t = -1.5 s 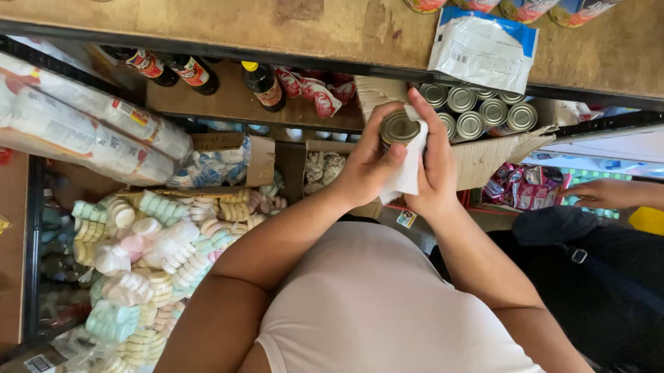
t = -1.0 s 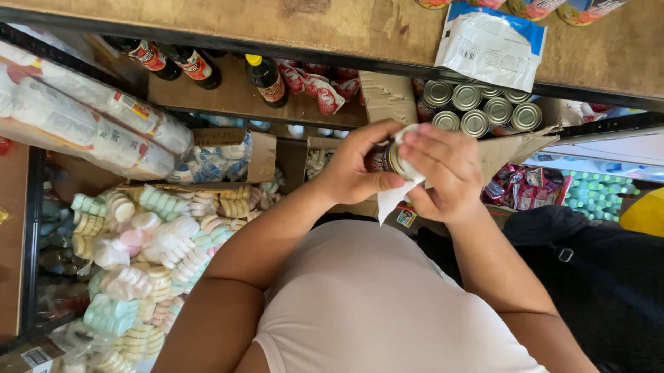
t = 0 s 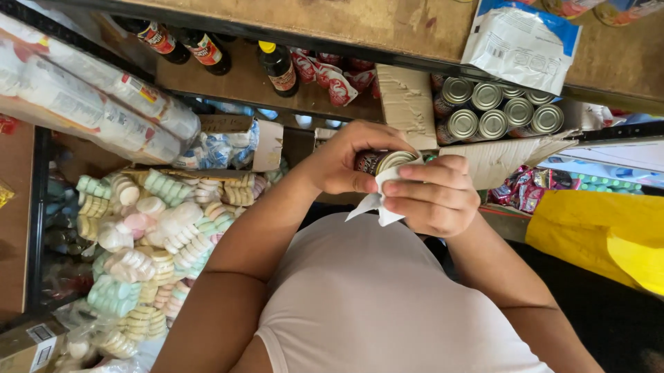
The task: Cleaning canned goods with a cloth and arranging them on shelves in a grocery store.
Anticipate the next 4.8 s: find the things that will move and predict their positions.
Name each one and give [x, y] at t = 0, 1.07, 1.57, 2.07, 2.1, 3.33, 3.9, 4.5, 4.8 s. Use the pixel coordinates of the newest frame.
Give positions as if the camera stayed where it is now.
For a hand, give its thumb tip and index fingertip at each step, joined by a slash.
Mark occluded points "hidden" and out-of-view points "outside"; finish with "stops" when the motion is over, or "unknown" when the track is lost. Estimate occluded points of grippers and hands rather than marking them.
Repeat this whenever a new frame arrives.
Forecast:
white wiping cloth: [380, 201] [367, 142] [352, 141] [408, 140] [409, 141] [486, 161] [541, 198] hidden hidden
small blue-labelled can: [384, 166] [371, 110] [371, 90] outside outside hidden hidden hidden hidden
left hand: [367, 196]/[414, 163] [356, 116]/[387, 83] [333, 68]/[383, 96] outside outside unknown
right hand: [394, 202]/[385, 208] [367, 158]/[384, 118] [357, 151]/[355, 133] [423, 127]/[425, 118] [426, 128]/[427, 119] [513, 153]/[508, 135] [527, 153]/[560, 127] [635, 105]/[639, 86] [590, 123]/[614, 99]

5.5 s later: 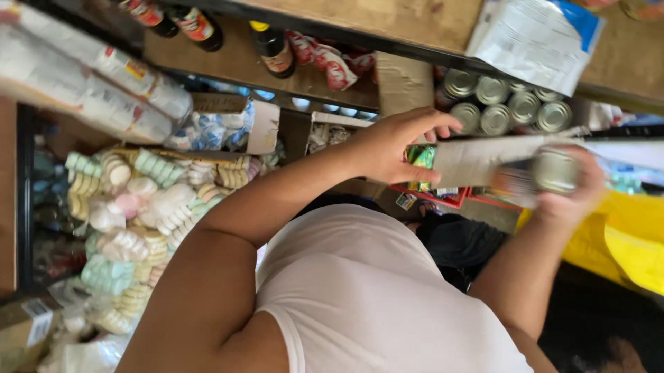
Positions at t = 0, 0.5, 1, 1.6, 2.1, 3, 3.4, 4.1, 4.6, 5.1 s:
white wiping cloth: hidden [387, 150] [368, 136] [390, 126] [363, 123] [362, 150] [382, 126] [387, 147] [393, 149] [385, 142]
small blue-labelled can: [537, 176] [346, 128] [319, 117] [312, 112] [343, 113] [362, 106] [374, 108] [384, 116] [389, 118] [388, 97]
left hand: [434, 178]/[457, 129] [358, 147]/[371, 106] [327, 106]/[336, 100] [327, 100]/[322, 99] [337, 86]/[352, 94] [343, 98]/[363, 72] [370, 117]/[392, 81] [375, 112]/[395, 77] [380, 121]/[398, 81] [367, 103]/[394, 66]
right hand: [541, 195]/[572, 153] [374, 154]/[381, 120] [353, 165]/[377, 114] [411, 116]/[400, 133] [360, 138]/[364, 124] [369, 166]/[373, 127] [379, 158]/[397, 109] [395, 155]/[412, 100] [400, 154]/[429, 87] [381, 153]/[408, 97]

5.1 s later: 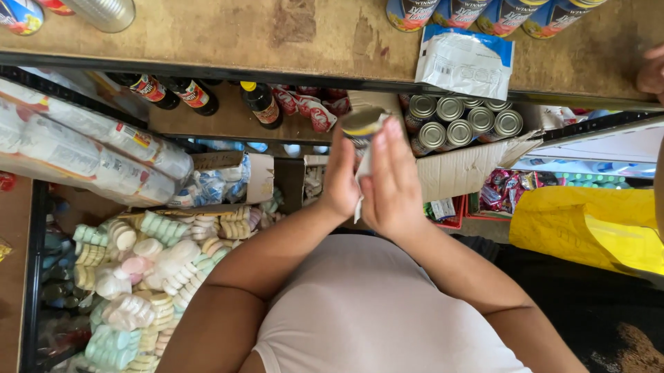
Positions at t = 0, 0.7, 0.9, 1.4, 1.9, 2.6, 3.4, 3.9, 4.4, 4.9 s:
white wiping cloth: [365, 171] [363, 173] [371, 169] [371, 171] [365, 174] [371, 166] [355, 174] [362, 169] [368, 155] [381, 156]
small blue-labelled can: [362, 135] [357, 131] [369, 137] [366, 141] [368, 135] [364, 134] [352, 120] [360, 122] [358, 123] [379, 130]
left hand: [346, 142]/[363, 110] [325, 123]/[345, 100] [360, 136]/[383, 113] [358, 145]/[373, 119] [353, 135]/[372, 109] [360, 137]/[372, 104] [330, 115]/[349, 90] [333, 119]/[356, 102] [346, 120]/[363, 99] [356, 127]/[373, 113]
right hand: [363, 180]/[377, 133] [364, 196]/[354, 156] [369, 189]/[381, 126] [381, 176]/[385, 125] [367, 176]/[381, 128] [381, 176]/[380, 127] [348, 191]/[339, 147] [349, 181]/[337, 145] [378, 162]/[373, 127] [383, 165]/[365, 157]

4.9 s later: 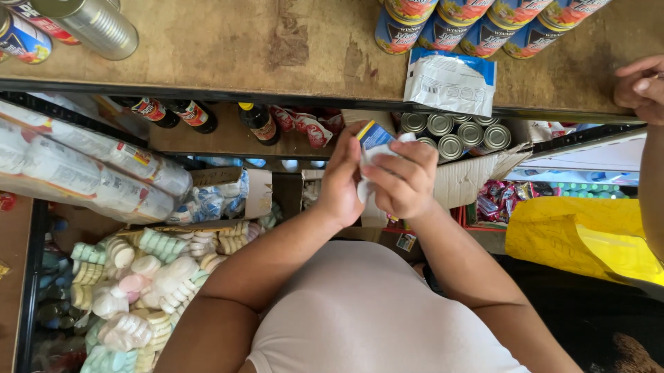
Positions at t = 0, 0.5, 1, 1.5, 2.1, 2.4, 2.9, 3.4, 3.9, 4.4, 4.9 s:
white wiping cloth: [376, 168] [401, 167] [402, 160] [377, 172] [365, 175] [366, 142] [360, 178] [345, 206] [357, 200] [369, 202] [368, 175]
small blue-labelled can: [373, 143] [384, 151] [381, 155] [380, 177] [371, 187] [370, 190] [346, 167] [340, 184] [351, 180] [363, 180] [354, 148]
left hand: [350, 140]/[367, 127] [376, 168]/[379, 123] [391, 182]/[386, 127] [387, 211]/[389, 153] [376, 210]/[377, 174] [377, 210]/[382, 175] [357, 206]/[364, 144] [348, 183]/[348, 197] [367, 187]/[371, 188] [374, 186]/[387, 187] [332, 152]/[360, 125]
right hand: [379, 176]/[361, 169] [423, 149]/[420, 139] [412, 142]/[402, 135] [409, 147]/[382, 155] [397, 145]/[374, 164] [386, 150]/[371, 161] [367, 214]/[353, 186] [365, 217]/[348, 179] [371, 206]/[359, 169] [384, 204]/[371, 173] [367, 189]/[388, 142]

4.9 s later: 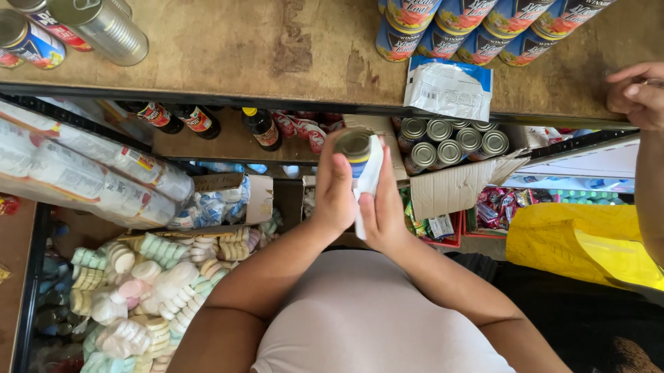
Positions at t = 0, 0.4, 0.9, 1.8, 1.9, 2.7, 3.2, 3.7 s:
white wiping cloth: [368, 181] [375, 175] [370, 159] [360, 176] [360, 171] [364, 184] [387, 172] [380, 147]
small blue-labelled can: [356, 155] [360, 175] [363, 165] hidden hidden [356, 164] [367, 159] [366, 145]
left hand: [334, 159]/[361, 133] [360, 176]/[375, 145] [368, 179]/[374, 135] [333, 142]/[361, 136] [345, 149]/[366, 137] [363, 182]/[373, 147] [368, 181]/[373, 141] [354, 149]/[369, 119]
right hand: [367, 195]/[388, 149] [371, 181]/[397, 130] [380, 178]/[399, 123] [376, 201]/[373, 139] [367, 194]/[373, 132] [361, 187]/[355, 172] [361, 180]/[412, 139] [377, 145]/[391, 103]

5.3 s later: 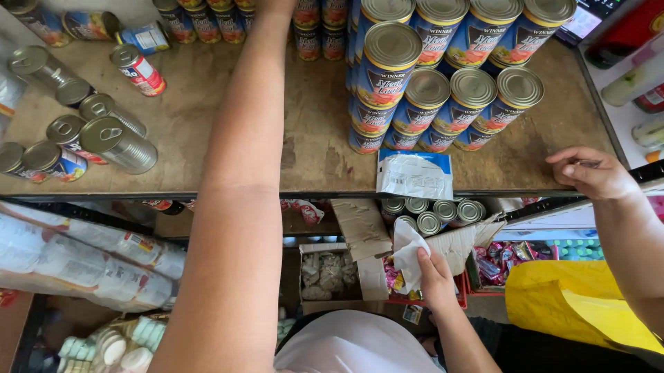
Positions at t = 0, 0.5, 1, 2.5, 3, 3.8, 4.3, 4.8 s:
white wiping cloth: [409, 254] [424, 250] [471, 226] hidden hidden hidden [371, 291] [348, 277]
small blue-labelled can: [469, 212] [469, 212] [466, 212] [314, 300] [332, 295] [357, 172] stops
small blue-labelled can: hidden hidden hidden hidden hidden [414, 295] [339, 287] [317, 289]
right hand: [423, 252]/[408, 248] [440, 248]/[428, 238] [458, 227]/[475, 203] [513, 173]/[513, 167] [508, 186]/[510, 179] [413, 320]/[402, 268] [355, 299]/[348, 254] [362, 264]/[355, 266]

